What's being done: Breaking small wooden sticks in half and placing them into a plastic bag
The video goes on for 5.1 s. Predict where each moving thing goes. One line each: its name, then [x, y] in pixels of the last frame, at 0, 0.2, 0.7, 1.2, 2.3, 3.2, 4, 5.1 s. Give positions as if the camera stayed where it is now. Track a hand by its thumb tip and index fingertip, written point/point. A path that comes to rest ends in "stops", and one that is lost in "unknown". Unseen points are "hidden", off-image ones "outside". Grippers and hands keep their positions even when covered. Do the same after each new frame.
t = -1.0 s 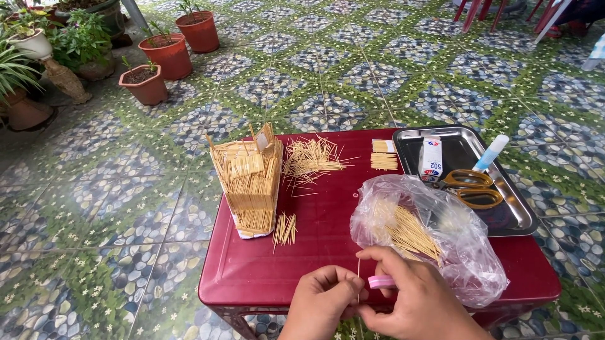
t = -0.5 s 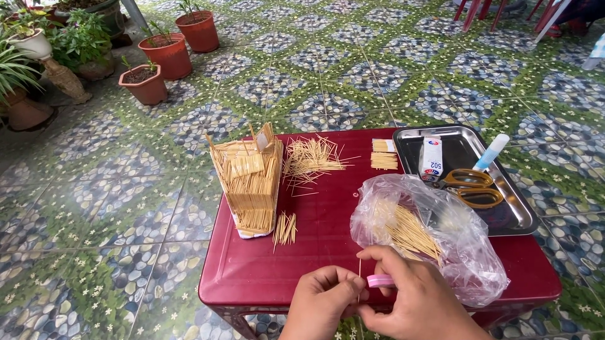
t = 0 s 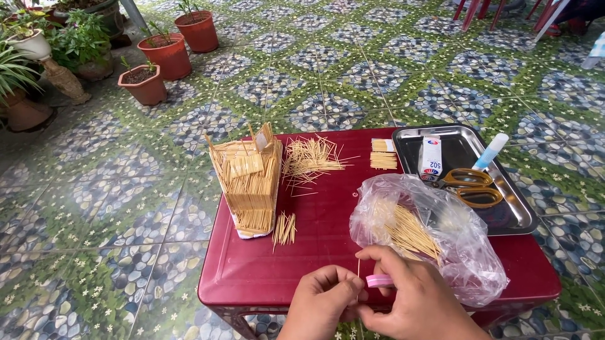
pink nail clipper: [380, 280] [390, 269] [412, 247] [415, 247] [384, 253] [369, 273] [367, 269] [375, 285]
thin wooden toothpick: [358, 277] [321, 254] hidden hidden hidden hidden hidden hidden
thin wooden toothpick: hidden hidden hidden hidden [362, 265] [366, 265] [366, 271] [347, 267]
left hand: [359, 279]/[359, 289] [319, 265]/[327, 268] [283, 234]/[281, 229] [349, 266]/[360, 268] [368, 280]/[367, 277] [370, 285]/[367, 288] [368, 283]/[367, 293] [352, 270]/[348, 279]
right hand: [364, 308]/[358, 258] [361, 302]/[370, 242] [400, 256]/[396, 230] [413, 255]/[424, 259] [373, 259]/[364, 256] [365, 272]/[375, 282] [361, 268]/[370, 281] [364, 287]/[360, 293]

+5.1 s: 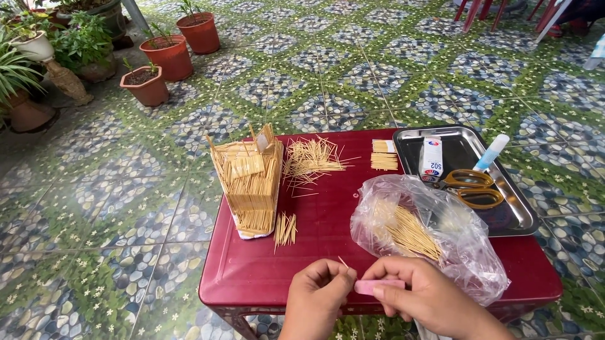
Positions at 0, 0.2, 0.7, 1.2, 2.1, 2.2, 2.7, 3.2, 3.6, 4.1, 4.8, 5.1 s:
pink nail clipper: [376, 286] [379, 272] [378, 278] [380, 274] [379, 253] [393, 251] [385, 278] [383, 280] [382, 280] [383, 279] [398, 259] [402, 255]
thin wooden toothpick: [348, 268] [355, 275] [365, 278] [368, 284] [363, 283] [360, 281] [362, 281] [361, 279] [360, 278] [360, 277] [302, 241] [301, 238]
left hand: [353, 271]/[349, 280] [354, 270]/[354, 281] [369, 290]/[364, 291] [371, 289]/[370, 298] [364, 284]/[366, 293] [364, 280]/[365, 292] [362, 282]/[366, 290] [363, 278]/[364, 286] [361, 279]/[363, 284] [361, 278]/[362, 285] [300, 251]/[300, 252] [297, 237]/[290, 241]
right hand: [365, 288]/[361, 294] [378, 273]/[370, 277] [371, 278]/[373, 286] [373, 275]/[376, 282] [373, 254]/[378, 265] [384, 250]/[384, 260] [367, 313]/[355, 251] [368, 310]/[358, 258] [367, 309]/[359, 258] [368, 307]/[360, 257] [385, 269]/[384, 248] [390, 265]/[385, 245]

